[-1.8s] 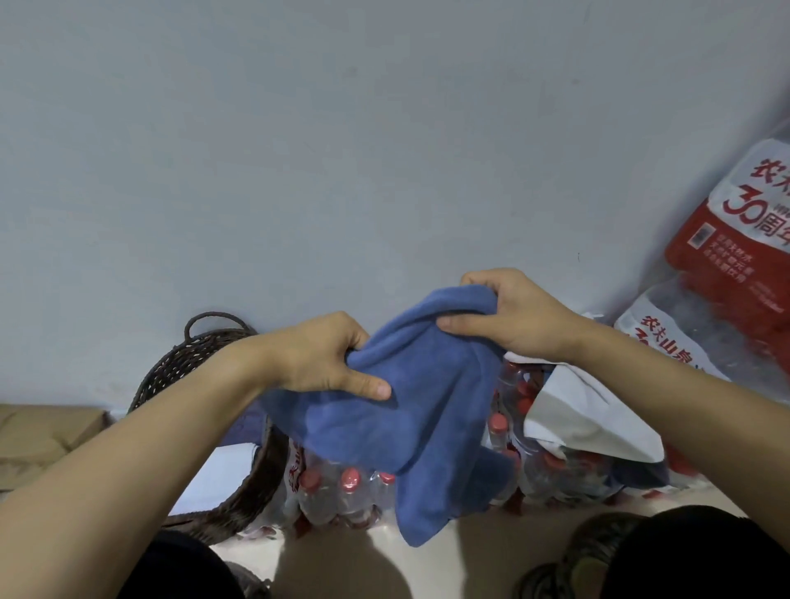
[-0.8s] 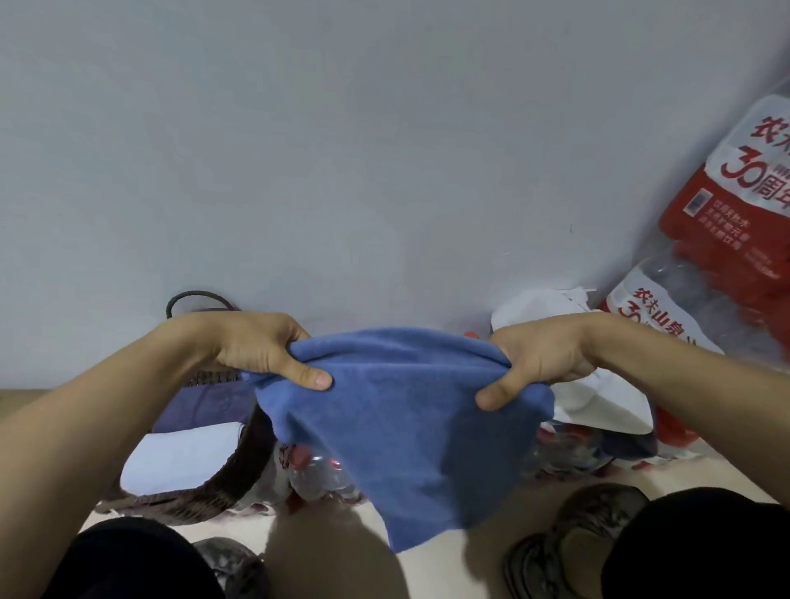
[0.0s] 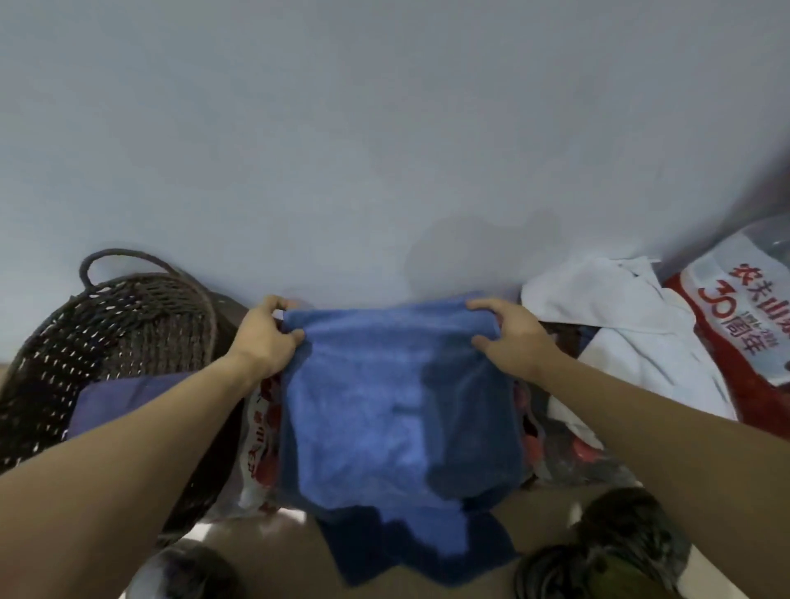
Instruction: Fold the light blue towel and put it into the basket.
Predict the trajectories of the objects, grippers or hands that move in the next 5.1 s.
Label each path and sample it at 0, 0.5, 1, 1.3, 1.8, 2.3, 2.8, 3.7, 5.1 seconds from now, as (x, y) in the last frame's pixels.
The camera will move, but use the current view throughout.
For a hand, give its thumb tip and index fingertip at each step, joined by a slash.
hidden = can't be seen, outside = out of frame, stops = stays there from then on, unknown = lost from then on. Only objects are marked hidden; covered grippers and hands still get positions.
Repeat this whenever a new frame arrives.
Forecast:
light blue towel: (397, 426) (403, 425) (400, 455) (399, 445) (397, 430) (397, 466) (413, 473) (398, 422) (378, 424)
left hand: (300, 334)/(292, 316) (313, 343)/(306, 308) (288, 524)/(282, 529) (331, 526)/(316, 527) (330, 511)/(328, 523) (317, 567)/(296, 587) (309, 469)/(280, 465) (345, 517)/(334, 550) (288, 215)/(286, 271)
right hand: (478, 341)/(473, 308) (468, 346)/(491, 312) (527, 476)/(542, 482) (500, 526)/(520, 548) (490, 517)/(493, 531) (520, 535)/(516, 547) (541, 477)/(532, 489) (405, 527)/(408, 516) (478, 357)/(503, 419)

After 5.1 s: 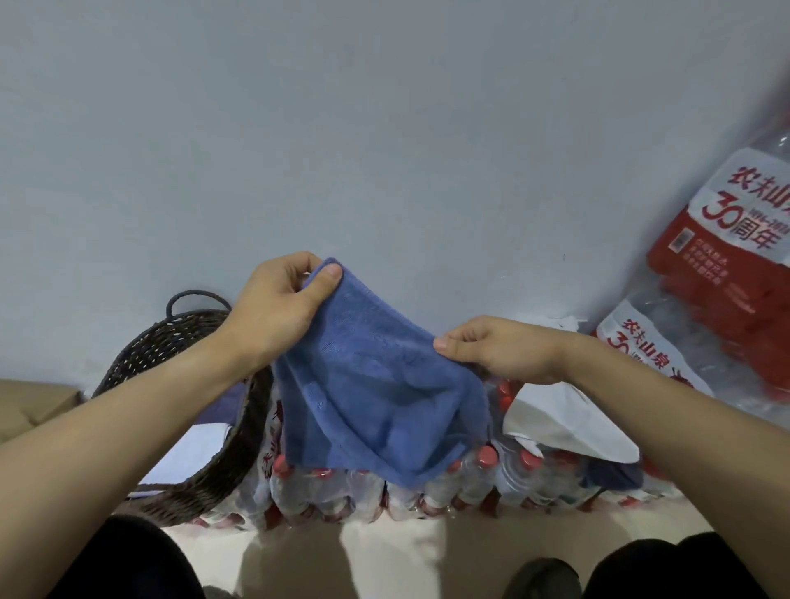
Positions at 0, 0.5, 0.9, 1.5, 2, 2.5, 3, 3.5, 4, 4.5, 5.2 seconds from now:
light blue towel: (373, 385) (362, 387) (377, 428) (382, 422) (384, 435) (388, 435) (386, 440) (386, 439) (388, 428) (389, 426) (392, 420)
left hand: (337, 263)/(331, 291) (280, 273)/(276, 297) (295, 354)/(288, 366) (328, 375)/(317, 369) (325, 417)/(318, 411) (310, 377)/(311, 376) (328, 373)/(326, 373) (322, 388)/(325, 379) (322, 355)/(319, 353) (311, 353)/(314, 358) (367, 321)/(363, 323)
right hand: (430, 343)/(444, 380) (469, 406)/(472, 405) (478, 395)/(495, 397) (443, 377)/(461, 375) (453, 414)/(457, 411) (461, 366)/(470, 377) (451, 374)/(462, 369) (450, 381)/(460, 375) (462, 365)/(474, 367) (473, 358)/(479, 366) (351, 336)/(356, 332)

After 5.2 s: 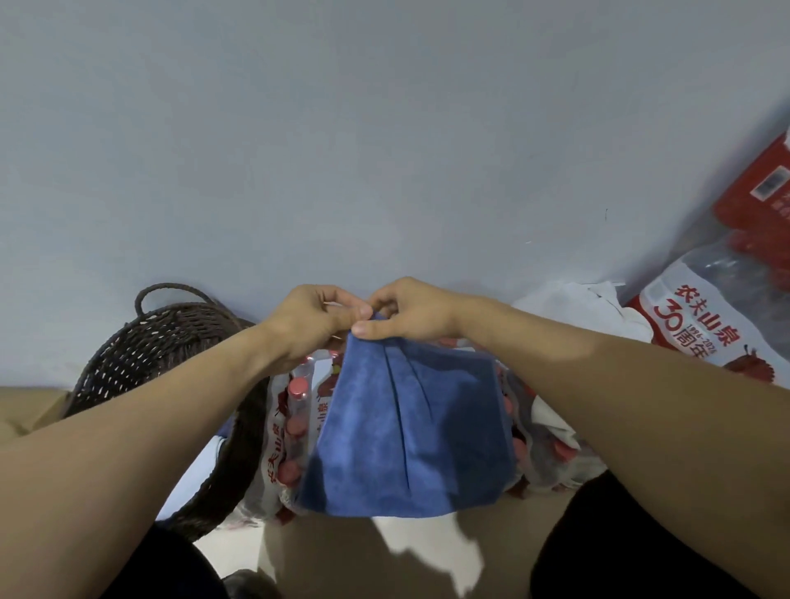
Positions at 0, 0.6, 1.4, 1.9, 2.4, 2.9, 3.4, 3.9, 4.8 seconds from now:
light blue towel: (407, 430) (406, 427) (411, 428) (388, 426) (362, 439) (389, 426) (392, 426) (396, 419) (385, 402)
left hand: (369, 313)/(365, 315) (369, 368)/(366, 377) (344, 499)/(317, 499) (316, 522)/(317, 529) (297, 556)/(287, 568) (340, 393)/(338, 382) (344, 391)/(331, 350) (342, 389)/(330, 358) (464, 378)/(458, 342)
right hand: (350, 333)/(357, 325) (351, 317)/(349, 315) (403, 290)/(407, 287) (342, 309)/(336, 310) (299, 348)/(307, 337) (436, 351)/(439, 334) (467, 365)/(475, 361) (472, 334)/(477, 335) (461, 378)/(486, 378)

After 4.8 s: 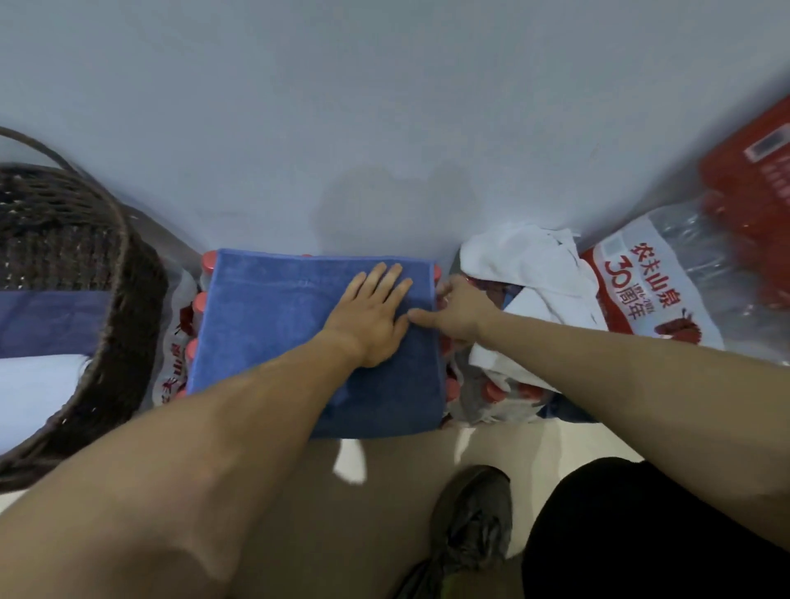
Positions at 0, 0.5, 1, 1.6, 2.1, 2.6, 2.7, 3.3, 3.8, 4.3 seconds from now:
light blue towel: (315, 331) (309, 333) (336, 358) (327, 356) (337, 394) (363, 385) (366, 385) (369, 384) (331, 330) (341, 242)
left hand: (408, 313)/(406, 274) (409, 317)/(403, 276) (262, 412)/(263, 425) (235, 448)/(211, 453) (232, 444)/(212, 452) (261, 348)/(256, 343) (254, 338)/(253, 344) (280, 367)/(259, 341) (271, 259)/(248, 278) (176, 114)/(181, 151)
right hand: (406, 313)/(431, 316) (427, 378)/(450, 372) (423, 358)/(449, 341) (381, 397)/(375, 371) (327, 418)/(326, 383) (243, 380)/(269, 358) (265, 353)/(265, 349) (265, 321)/(275, 307) (336, 389)/(346, 374) (478, 234)/(475, 252)

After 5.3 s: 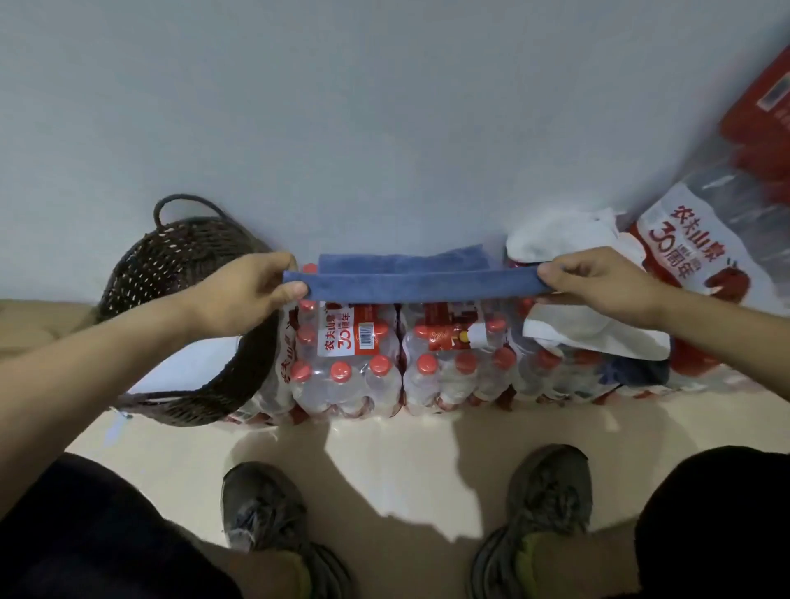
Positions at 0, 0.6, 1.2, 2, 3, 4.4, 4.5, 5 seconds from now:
light blue towel: (410, 279) (416, 332) (413, 314) (413, 313) (432, 319) (364, 335) (365, 335) (382, 301)
left hand: (307, 287)/(285, 296) (326, 355)/(309, 366) (316, 295)/(313, 300) (345, 309)/(323, 309) (391, 329)/(374, 295) (342, 341)/(314, 345) (348, 345)/(318, 347) (391, 299)/(381, 276)
right hand: (539, 269)/(531, 292) (542, 370)/(537, 380) (488, 268)/(496, 278) (484, 281)/(495, 289) (509, 317)/(486, 308) (367, 331)/(353, 297) (366, 331)/(353, 297) (405, 314)/(376, 277)

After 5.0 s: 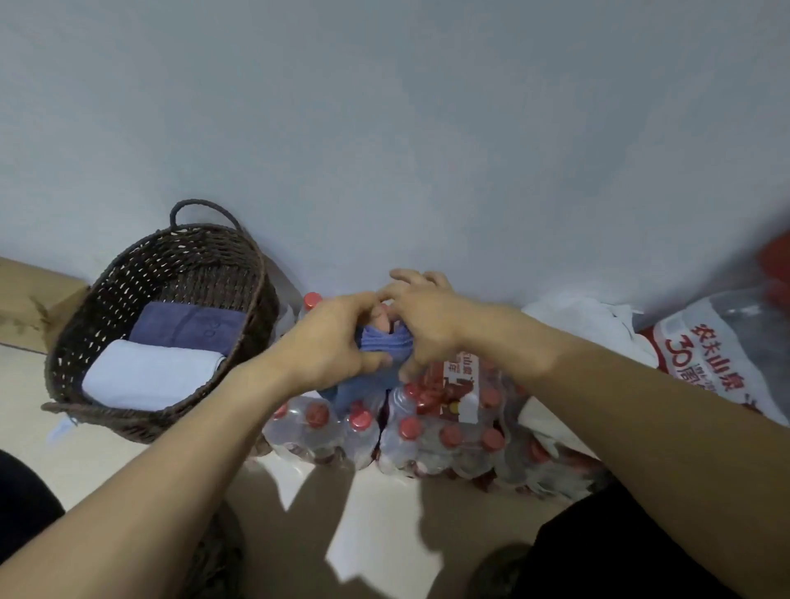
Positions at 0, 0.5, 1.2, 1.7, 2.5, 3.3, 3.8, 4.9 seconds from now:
light blue towel: (377, 358) (457, 390) (453, 397) (445, 397) (444, 403) (452, 398) (452, 403) (459, 411)
left hand: (386, 360)/(381, 334) (419, 341)/(398, 327) (440, 398)/(416, 419) (409, 407)/(395, 437) (419, 405)/(408, 372) (441, 413)/(437, 369) (444, 415)/(437, 370) (440, 412)/(431, 398)
right hand: (397, 376)/(377, 329) (497, 356)/(494, 355) (459, 428)/(436, 366) (429, 421)/(428, 367) (443, 435)/(431, 365) (474, 434)/(480, 427) (479, 435)/(488, 441) (484, 434)/(502, 439)

